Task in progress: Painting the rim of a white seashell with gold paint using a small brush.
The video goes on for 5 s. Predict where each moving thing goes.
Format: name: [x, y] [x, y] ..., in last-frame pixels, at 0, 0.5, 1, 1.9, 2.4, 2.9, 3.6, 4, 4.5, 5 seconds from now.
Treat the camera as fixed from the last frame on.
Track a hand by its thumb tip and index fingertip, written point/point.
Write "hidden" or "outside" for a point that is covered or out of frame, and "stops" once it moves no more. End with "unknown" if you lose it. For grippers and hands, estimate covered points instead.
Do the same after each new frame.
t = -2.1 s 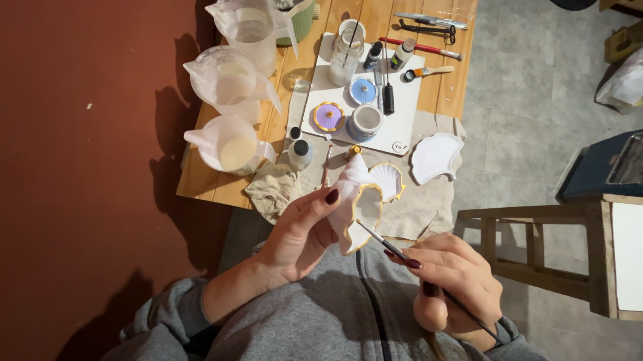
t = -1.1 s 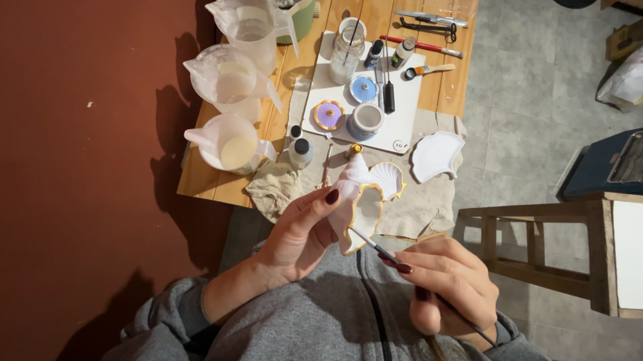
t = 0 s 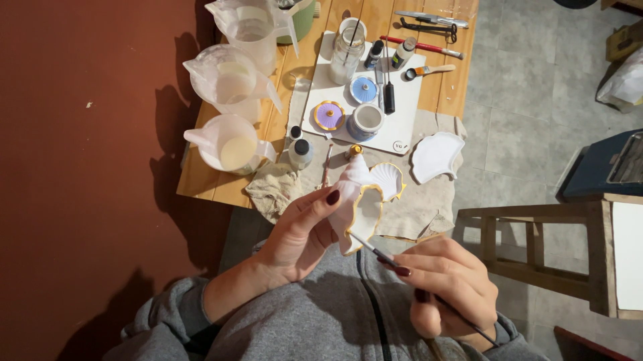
thin black-handled paintbrush: [422, 289] [428, 292] [426, 289] [426, 301] [428, 301] [423, 300] [424, 301] [424, 304] [425, 286] [424, 293]
left hand: [329, 196]/[352, 192] [331, 198]/[352, 191] [331, 197]/[352, 191] [323, 193]/[347, 189] [322, 191]/[345, 188] [320, 190]/[341, 187] [320, 189]/[339, 186] [319, 189]/[340, 186] [319, 188]/[344, 184] [319, 187]/[344, 182]
right hand: [422, 282]/[410, 268] [431, 287]/[419, 272] [428, 285]/[413, 272] [427, 300]/[413, 285] [425, 297]/[412, 279] [418, 296]/[406, 277] [421, 300]/[411, 281] [419, 298]/[409, 282] [424, 282]/[413, 268] [424, 289]/[407, 273]

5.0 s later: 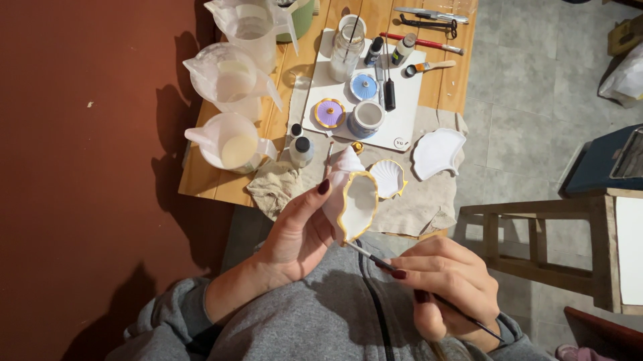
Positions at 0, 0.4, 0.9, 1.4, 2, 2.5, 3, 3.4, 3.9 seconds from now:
white conch shell with gold rim: [351, 195] [350, 194] [351, 195] [349, 195] [343, 179] [360, 184] [372, 183] [368, 186] [369, 189]
thin black-handled paintbrush: [424, 291] [425, 295] [427, 300] [447, 294] [470, 235] [469, 254] [473, 255] [474, 256] [468, 255]
left hand: [318, 185]/[343, 180] [318, 187]/[343, 179] [319, 188]/[344, 182] [315, 185]/[344, 176] [314, 191]/[333, 156] [332, 198]/[356, 150] [301, 207]/[363, 151] [311, 205]/[358, 154] [310, 211]/[363, 155]
right hand: [423, 286]/[407, 270] [420, 292]/[407, 274] [424, 296]/[412, 280] [450, 293]/[436, 276] [471, 241]/[470, 229] [461, 253]/[458, 247] [464, 252]/[462, 247] [465, 252]/[466, 248] [458, 249]/[458, 247]

